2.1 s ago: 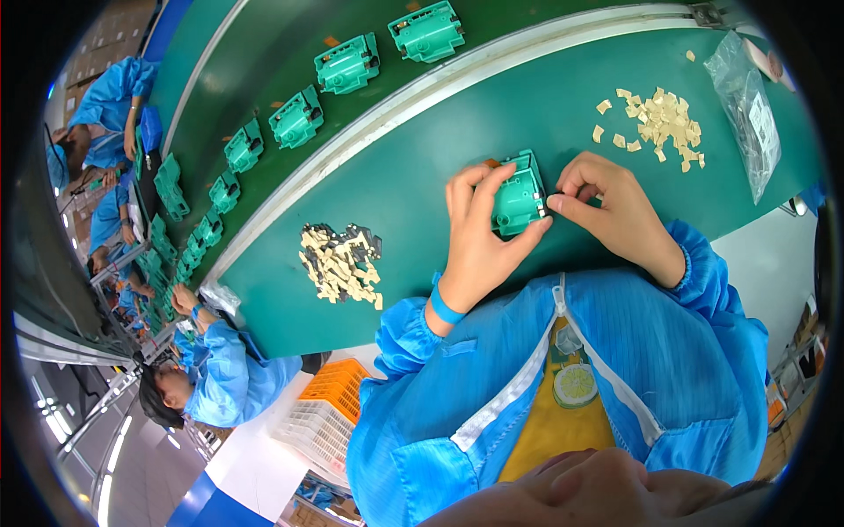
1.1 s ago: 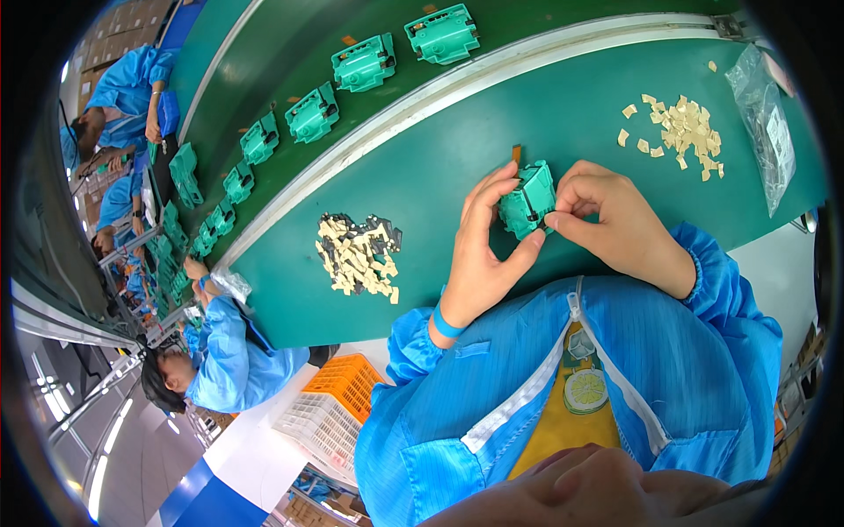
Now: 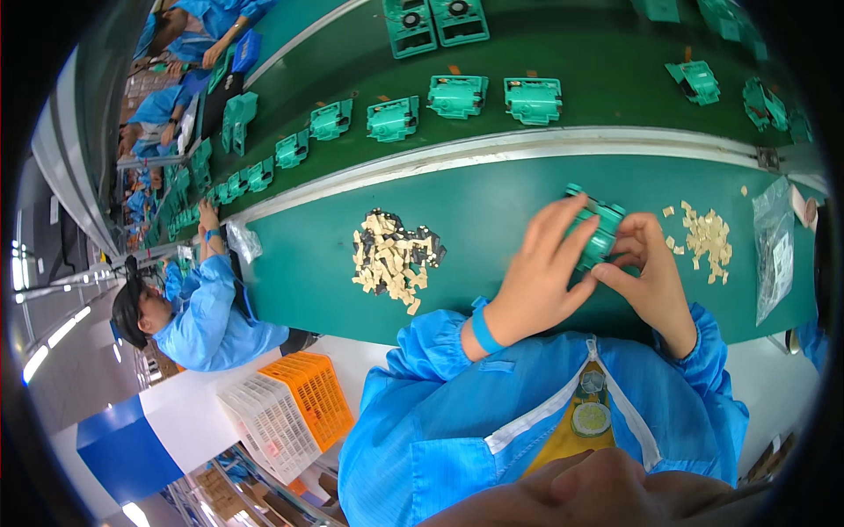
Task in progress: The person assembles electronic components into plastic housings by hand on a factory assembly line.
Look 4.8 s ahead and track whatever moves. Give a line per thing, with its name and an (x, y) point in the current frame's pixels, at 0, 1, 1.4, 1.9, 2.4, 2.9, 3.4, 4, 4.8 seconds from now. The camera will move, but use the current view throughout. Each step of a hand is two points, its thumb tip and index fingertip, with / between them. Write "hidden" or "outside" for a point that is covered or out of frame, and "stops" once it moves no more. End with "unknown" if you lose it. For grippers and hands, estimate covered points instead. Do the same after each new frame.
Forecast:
green plastic housing: (595, 231) (591, 61) stops
small black adhesive flex circuit: hidden hidden hidden (426, 238) (471, 217) (581, 234) (644, 216) (656, 226) (670, 222)
left hand: (590, 275)/(599, 218) (443, 257)/(434, 252) (448, 256)/(442, 253) (424, 245)/(424, 239) (426, 245)/(425, 239) (569, 236)/(570, 222) (634, 226)/(640, 216) (647, 230)/(650, 220) (661, 226)/(667, 217)
right hand: (603, 263)/(620, 236) (637, 206)/(632, 195) (597, 247)/(592, 242) (530, 248)/(530, 243) (475, 203)/(475, 206) (588, 235)/(583, 231) (648, 227)/(640, 218) (659, 235)/(655, 230) (673, 230)/(673, 224)

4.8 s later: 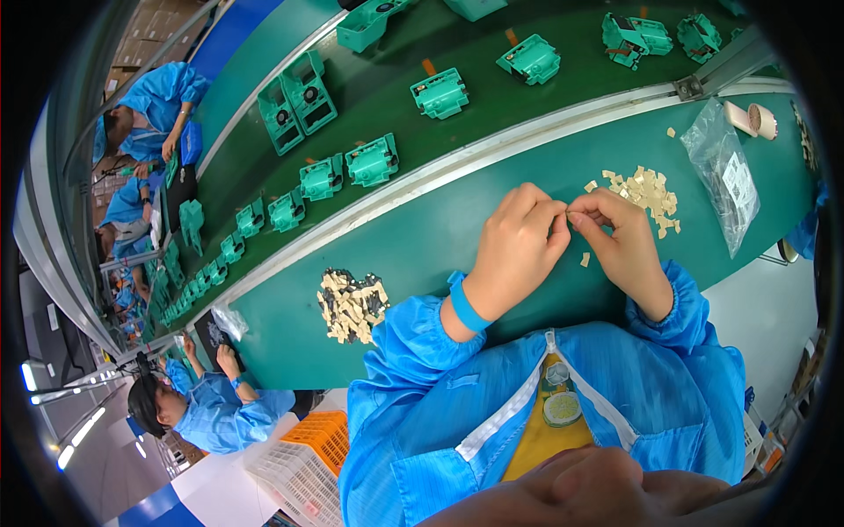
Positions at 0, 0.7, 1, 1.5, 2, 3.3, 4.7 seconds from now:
small black adhesive flex circuit: (567, 211) (578, 217) (581, 216) (583, 210) (669, 164) (589, 200) hidden
left hand: (557, 219)/(559, 208) (570, 229)/(571, 218) (571, 225)/(569, 216) (575, 219)/(573, 212) (604, 186)/(601, 184) (578, 215)/(577, 208) (576, 196)/(577, 186)
right hand: (575, 217)/(572, 211) (587, 223)/(584, 222) (591, 224)/(589, 222) (593, 218)/(591, 217) (676, 173)/(669, 165) (601, 206)/(603, 201) (554, 64)/(546, 38)

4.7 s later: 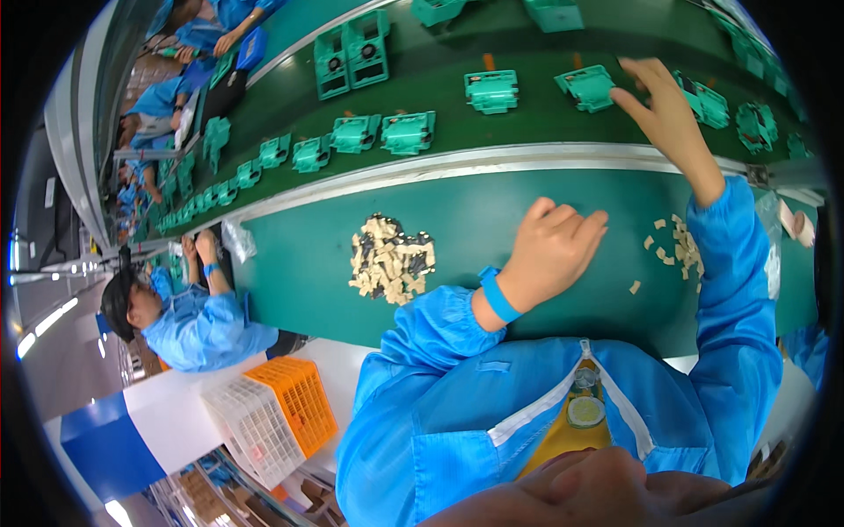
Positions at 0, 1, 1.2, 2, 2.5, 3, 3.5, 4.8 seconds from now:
green plastic housing: (587, 87) (574, 247) (575, 250) (576, 242) (581, 242) (585, 240) (584, 237) (551, 95)
green plastic housing: (687, 96) (687, 96) (687, 96) (687, 96) (687, 96) (687, 96) (687, 96) (596, 228)
small black adhesive flex circuit: hidden hidden (621, 265) (603, 261) (611, 258) (610, 243) (608, 234) hidden
left hand: (595, 229)/(599, 221) (580, 286)/(579, 224) (583, 282)/(581, 225) (577, 274)/(587, 229) (578, 268)/(588, 230) (578, 267)/(588, 231) (580, 268)/(586, 229) (557, 224)/(558, 195)
right hand: (616, 100)/(616, 73) (614, 274)/(624, 222) (628, 266)/(637, 266) (612, 261)/(622, 258) (611, 261)/(622, 258) (600, 255)/(613, 244) (597, 254)/(609, 236) (601, 208)/(571, 149)

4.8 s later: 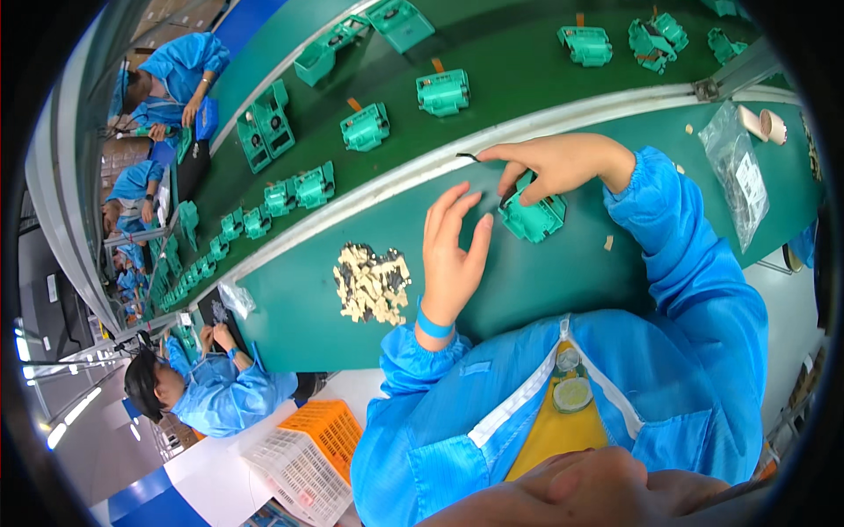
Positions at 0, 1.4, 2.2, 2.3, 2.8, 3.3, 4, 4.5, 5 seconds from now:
left hand: (484, 220)/(476, 193) (544, 257)/(550, 218) stops
right hand: (526, 190)/(484, 143) (564, 250)/(572, 244) (565, 250)/(572, 245) (565, 250)/(572, 245) (567, 250)/(572, 244) (567, 249)/(574, 244) (572, 243)/(584, 243) (570, 242)/(573, 245) (564, 254)/(570, 256)

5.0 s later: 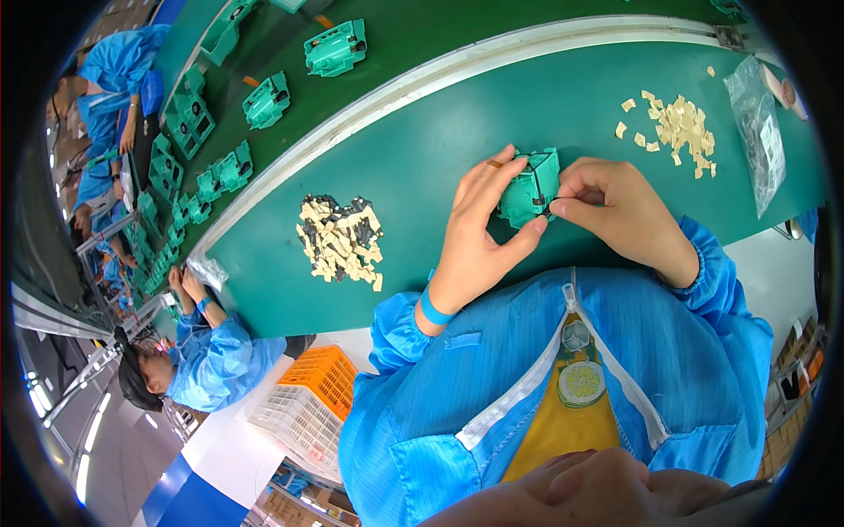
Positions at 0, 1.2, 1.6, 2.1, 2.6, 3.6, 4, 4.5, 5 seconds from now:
green plastic housing: (530, 187) (524, 184) (473, 64) outside stops
small black adhesive flex circuit: hidden hidden hidden hidden (387, 189) (419, 177) (556, 143) (641, 134) (652, 135)
left hand: (532, 227)/(523, 160) (523, 220)/(515, 158) (497, 90)/(455, 40) (499, 111)/(476, 78) (391, 210)/(382, 210) (390, 203)/(381, 198) (541, 153)/(539, 143) (630, 148)/(631, 136) (640, 138)/(636, 128)
right hand: (557, 207)/(564, 208) (550, 190)/(569, 167) (590, 106)/(583, 100) (580, 163)/(577, 165) (547, 184)/(548, 187) (424, 161)/(423, 165) (569, 140)/(555, 145) (651, 137)/(640, 143) (663, 137)/(653, 139)

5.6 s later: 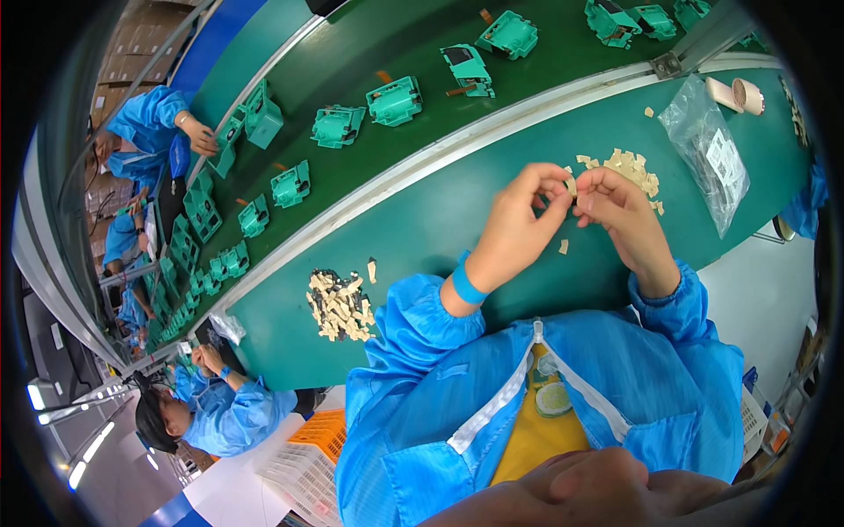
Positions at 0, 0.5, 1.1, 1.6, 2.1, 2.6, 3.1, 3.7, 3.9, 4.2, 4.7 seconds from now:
small black adhesive flex circuit: (571, 188) (557, 192) (577, 193) (577, 196) (603, 198) (606, 199) (615, 200) (595, 207) (583, 204) (560, 194) (555, 194)
left hand: (571, 203)/(568, 182) (547, 201)/(547, 193) (563, 209)/(567, 198) (566, 213)/(567, 206) (592, 206)/(594, 194) (595, 206)/(594, 200) (584, 185)/(579, 182) (589, 201)/(588, 172) (576, 197)/(562, 155) (557, 208)/(546, 178) (550, 214)/(530, 187)
right hand: (582, 197)/(576, 194) (561, 201)/(556, 194) (582, 200)/(584, 188) (588, 204)/(589, 188) (612, 201)/(616, 184) (614, 202)/(618, 185) (627, 202)/(631, 183) (609, 212)/(608, 194) (595, 207)/(598, 186) (583, 160)/(581, 218) (559, 165)/(567, 219)

